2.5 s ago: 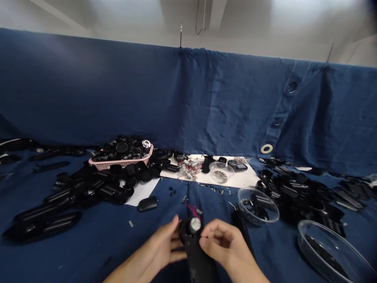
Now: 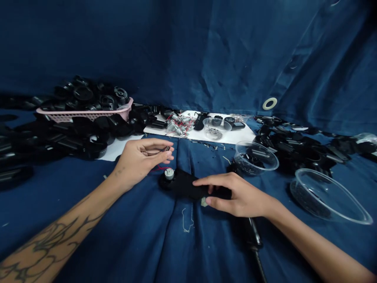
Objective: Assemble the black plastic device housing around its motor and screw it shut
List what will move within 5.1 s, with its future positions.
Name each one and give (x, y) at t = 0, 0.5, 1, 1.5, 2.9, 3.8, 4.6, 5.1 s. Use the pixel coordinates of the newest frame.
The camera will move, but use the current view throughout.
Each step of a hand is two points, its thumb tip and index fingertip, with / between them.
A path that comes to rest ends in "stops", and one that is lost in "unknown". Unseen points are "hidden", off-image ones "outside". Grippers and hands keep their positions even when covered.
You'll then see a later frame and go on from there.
black housing half with motor and red wires: (184, 186) (182, 209) (182, 207) (179, 209) (187, 210) (188, 209) (184, 204) (183, 203)
small black switch piece: hidden hidden hidden hidden (191, 167) (191, 168) (199, 172) (204, 174)
left hand: (175, 152)/(173, 145) (186, 165)/(185, 159) (184, 162)/(184, 158) (181, 164)/(181, 158) (195, 172)/(189, 166) (195, 175)/(190, 161) (189, 166)/(183, 158) (182, 163)/(181, 158)
right hand: (208, 205)/(194, 184) (218, 236)/(196, 223) (209, 163)/(203, 156) (195, 143)/(198, 140) (194, 171)/(193, 169) (198, 172)/(193, 174) (214, 171)/(211, 175) (281, 146)/(279, 150)

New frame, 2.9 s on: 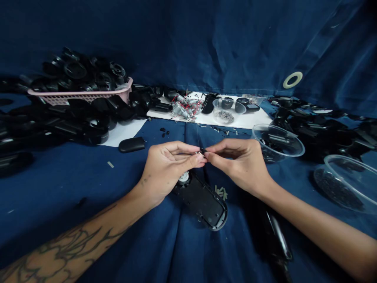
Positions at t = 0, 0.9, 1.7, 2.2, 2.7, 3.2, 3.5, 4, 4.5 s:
black housing half with motor and red wires: (201, 200) (202, 199) (194, 191) (193, 189) (192, 187) (195, 190) (194, 191) (195, 194) (195, 196)
black housing half with ribbed battery compartment: hidden hidden hidden hidden hidden (302, 98) (219, 123) (193, 141) (197, 144)
small black switch piece: (203, 152) (202, 154) (211, 158) (215, 160) (215, 160) (215, 160) (215, 160) hidden hidden
left hand: (210, 157)/(201, 151) (210, 161)/(201, 145) (200, 151)/(192, 142) (192, 148)/(189, 142) (193, 148)/(190, 143) (192, 150)/(189, 146) (193, 151)/(190, 146) (187, 150)/(185, 144) (189, 147)/(186, 140)
right hand: (207, 156)/(205, 154) (212, 158)/(206, 160) (227, 157)/(224, 161) (315, 127)/(309, 132) (279, 126)/(281, 123) (283, 100)/(301, 96) (223, 92)/(236, 91) (188, 136)/(195, 123) (203, 143)/(206, 133)

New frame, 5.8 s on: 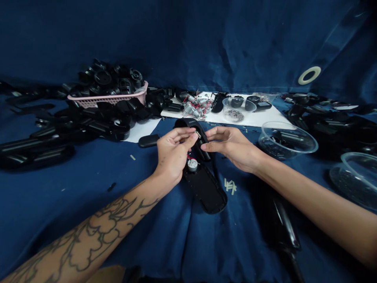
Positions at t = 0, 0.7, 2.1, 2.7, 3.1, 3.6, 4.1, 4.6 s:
black housing half with motor and red wires: (204, 186) (205, 186) (198, 196) (186, 202) (177, 204) (182, 207) stops
black housing half with ribbed battery compartment: (196, 139) (195, 139) (192, 142) (191, 147) (193, 148) (196, 149) stops
left hand: (200, 135)/(195, 131) (201, 135)/(197, 132) (204, 138)/(195, 135) (201, 139)/(194, 141) (203, 140)/(193, 143) (206, 141)/(203, 136) stops
right hand: (202, 152)/(205, 138) (201, 151)/(205, 139) (201, 153)/(201, 142) (211, 146)/(208, 139) (231, 159)/(226, 157) (208, 145)/(208, 142) (208, 144)/(207, 143) (207, 142)/(206, 142)

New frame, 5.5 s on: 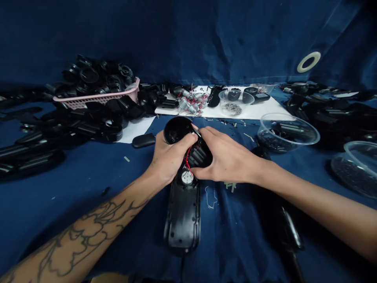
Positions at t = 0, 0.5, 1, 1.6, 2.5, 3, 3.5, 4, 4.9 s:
black housing half with motor and red wires: (183, 211) (186, 213) (187, 210) (188, 189) (229, 148) (228, 146) (225, 147) (228, 147) (237, 145)
black housing half with ribbed battery compartment: (188, 142) (190, 145) (188, 142) (179, 137) (179, 156) stops
left hand: (198, 137)/(196, 129) (201, 141)/(201, 138) (190, 132)/(194, 132) (184, 122)/(179, 126) (190, 129)/(193, 140) (188, 128)/(202, 139) (185, 126)/(202, 134) (186, 128)/(204, 133) (186, 126)/(196, 131)
right hand: (194, 169)/(198, 147) (189, 170)/(191, 142) (190, 166)/(194, 148) (192, 184)/(193, 169) (228, 143)/(227, 139) (224, 140)/(225, 137) (224, 141)/(225, 138) (224, 141)/(224, 138) (207, 160)/(202, 166)

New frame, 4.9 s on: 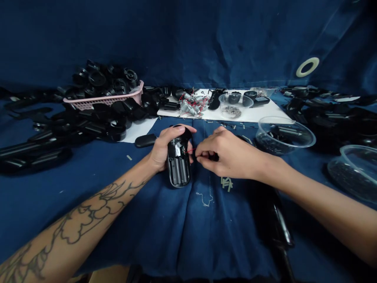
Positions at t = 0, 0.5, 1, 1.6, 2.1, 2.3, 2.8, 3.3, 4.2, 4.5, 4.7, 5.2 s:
black housing half with ribbed battery compartment: (179, 157) (182, 159) (184, 163) (186, 163) stops
left hand: (185, 127)/(196, 132) (188, 127)/(197, 134) (194, 126)/(200, 139) (190, 124)/(191, 144) (190, 126)/(191, 142) (190, 126)/(192, 143) (189, 127)/(191, 143) (190, 127)/(190, 143) (193, 131)/(192, 141) (192, 129)/(196, 141) (192, 129)/(197, 141) (193, 129)/(196, 145)
right hand: (205, 160)/(200, 165) (201, 164)/(190, 168) (196, 159)/(191, 161) (199, 158)/(192, 162) (198, 159)/(194, 166) (199, 162)/(196, 170) (197, 164)/(195, 171) (197, 162)/(194, 167) (196, 163)/(199, 172) (226, 140)/(213, 139) (219, 154)/(211, 156) (204, 154)/(200, 159)

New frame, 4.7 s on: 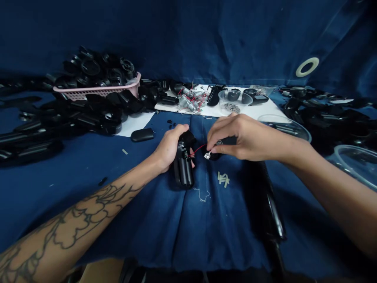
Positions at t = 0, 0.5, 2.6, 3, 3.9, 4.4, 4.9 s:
black housing half with motor and red wires: (226, 147) (226, 147) hidden (216, 156) (221, 173) (217, 172) (214, 170)
black housing half with ribbed battery compartment: (184, 160) (185, 161) (186, 168) (183, 167) (183, 164) (182, 158) (176, 155)
left hand: (190, 125)/(194, 138) (191, 125)/(194, 141) (195, 130)/(194, 139) (197, 130)/(196, 141) (197, 127)/(195, 143) (188, 118)/(197, 151) (184, 117)/(193, 144)
right hand: (217, 151)/(208, 153) (202, 151)/(198, 155) (188, 149)/(191, 161) (193, 161)/(192, 158) (208, 168)/(215, 150) (216, 161)/(199, 151) (209, 158)/(207, 153)

